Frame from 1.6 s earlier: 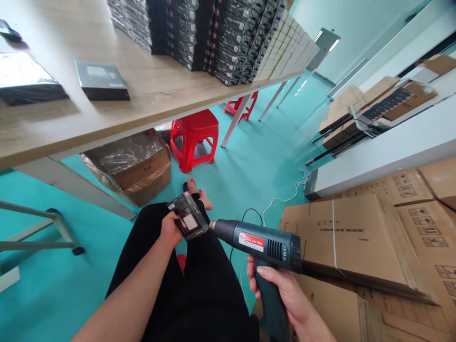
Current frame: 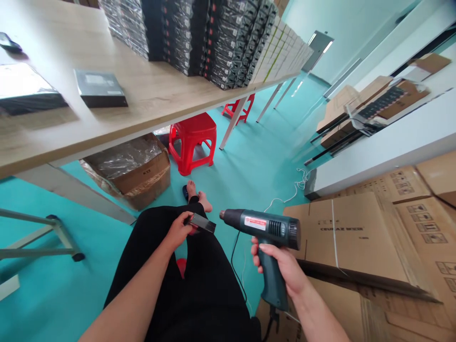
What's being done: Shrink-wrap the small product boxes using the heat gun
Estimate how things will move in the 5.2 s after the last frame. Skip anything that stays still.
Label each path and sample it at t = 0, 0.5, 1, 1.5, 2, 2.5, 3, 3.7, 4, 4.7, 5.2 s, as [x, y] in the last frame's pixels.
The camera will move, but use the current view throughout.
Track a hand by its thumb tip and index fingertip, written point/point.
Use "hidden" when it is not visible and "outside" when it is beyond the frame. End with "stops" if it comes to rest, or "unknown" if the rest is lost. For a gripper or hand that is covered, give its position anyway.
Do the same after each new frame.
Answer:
dark green heat gun: [267, 230] [244, 238] [259, 229] [263, 236] [267, 232] [235, 254] [237, 205] [249, 215] [245, 212] [230, 202] [236, 229]
small black product box in shrink film: [201, 224] [194, 226] [202, 225] [200, 222] [196, 227] [188, 227] [179, 228] [181, 228] [182, 229] [184, 229] [184, 224]
right hand: [259, 246]/[251, 243] [242, 259]/[236, 260] [253, 248]/[245, 246] [263, 258]/[255, 255] [265, 254]/[254, 248] [244, 280]/[235, 278] [240, 224]/[230, 223] [249, 229]/[239, 228] [245, 226]/[234, 226] [229, 227]/[223, 224] [240, 254]/[235, 253]

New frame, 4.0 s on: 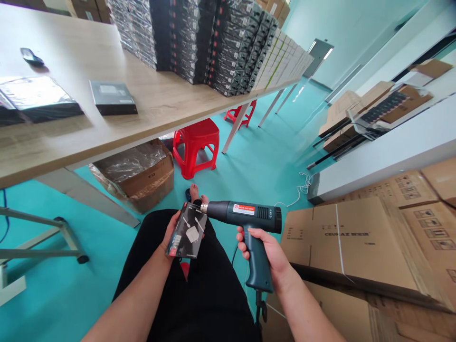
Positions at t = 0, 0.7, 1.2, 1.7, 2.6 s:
dark green heat gun: [249, 216] [235, 205] [241, 232] [243, 215] [255, 237]
small black product box in shrink film: [187, 232] [189, 232] [189, 227] [189, 229] [192, 220]
right hand: [249, 230]/[239, 229] [234, 229]/[228, 226] [245, 256]/[240, 256] [248, 241]/[242, 240] [245, 260]/[238, 257]

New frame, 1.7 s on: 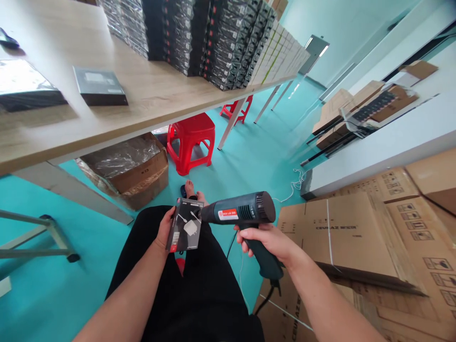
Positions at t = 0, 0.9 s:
dark green heat gun: [240, 211] [252, 233]
small black product box in shrink film: [185, 225] [188, 216]
right hand: [245, 236]/[239, 236] [242, 255]/[235, 253]

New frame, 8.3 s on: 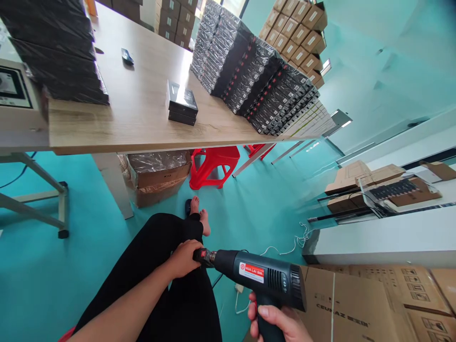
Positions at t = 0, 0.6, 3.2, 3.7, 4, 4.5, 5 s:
dark green heat gun: hidden [275, 277] [248, 295] [252, 275] [251, 254] [253, 276] [259, 298]
small black product box in shrink film: [202, 256] [207, 254] [190, 262] [191, 248] [191, 248] [194, 243] [196, 247]
left hand: [198, 262]/[204, 255] [199, 259]/[204, 249] [201, 241]/[198, 233] [190, 226]/[200, 235] [191, 230]/[198, 234] [189, 225]/[198, 228] [190, 227]/[200, 232]

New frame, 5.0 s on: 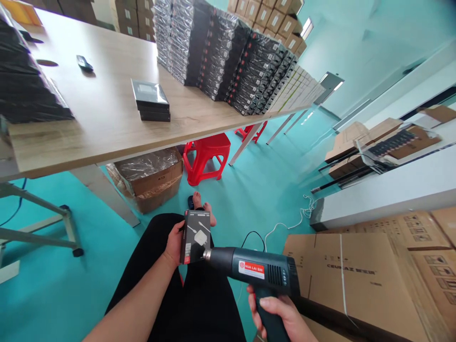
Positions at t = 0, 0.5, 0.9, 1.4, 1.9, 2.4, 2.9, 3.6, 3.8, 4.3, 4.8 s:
dark green heat gun: [260, 270] [273, 253] [265, 245] [251, 226] [254, 245] [249, 229] [258, 224] [249, 259] [257, 243] [258, 244] [247, 244]
small black product box in shrink film: [196, 237] [200, 242] [200, 246] [199, 243] [198, 237] [199, 241] stops
left hand: [187, 221]/[198, 224] [197, 224]/[210, 229] [200, 226]/[210, 234] [197, 227]/[205, 234] [192, 223]/[202, 227] [197, 227]/[205, 232] [197, 226]/[205, 232] [193, 225]/[201, 229] [193, 224]/[201, 228] [197, 226]/[205, 231] unknown
right hand: [258, 295]/[247, 286] [271, 270]/[260, 265] [262, 262]/[252, 257] [249, 251]/[241, 246] [251, 268]/[243, 262] [247, 255]/[239, 248] [257, 246]/[248, 241] [258, 288]/[250, 283] [257, 275]/[250, 270] [258, 271]/[249, 264] [250, 277]/[242, 271]

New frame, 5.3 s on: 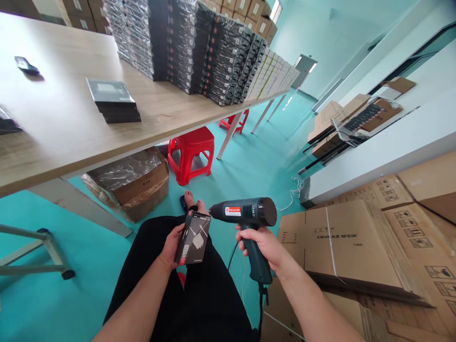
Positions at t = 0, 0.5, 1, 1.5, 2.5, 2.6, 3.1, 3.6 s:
dark green heat gun: [244, 213] [247, 215] [259, 237] [243, 255] [256, 243] [258, 243] [264, 251] [268, 262]
small black product box in shrink film: [194, 237] [191, 236] [191, 230] [184, 227] [189, 225] [190, 225] [190, 228] [188, 229]
left hand: [186, 225]/[196, 228] [185, 224]/[194, 228] [180, 219]/[193, 220] [182, 219]/[193, 219] [177, 219]/[190, 218] [177, 219]/[190, 218] [180, 222]/[189, 218] [180, 232]/[184, 228]
right hand: [240, 233]/[235, 229] [245, 237]/[240, 235] [255, 262]/[246, 257] [243, 281]/[235, 275] [254, 265]/[245, 258] [254, 267]/[246, 260] [261, 274]/[251, 266] [266, 289]/[255, 280]

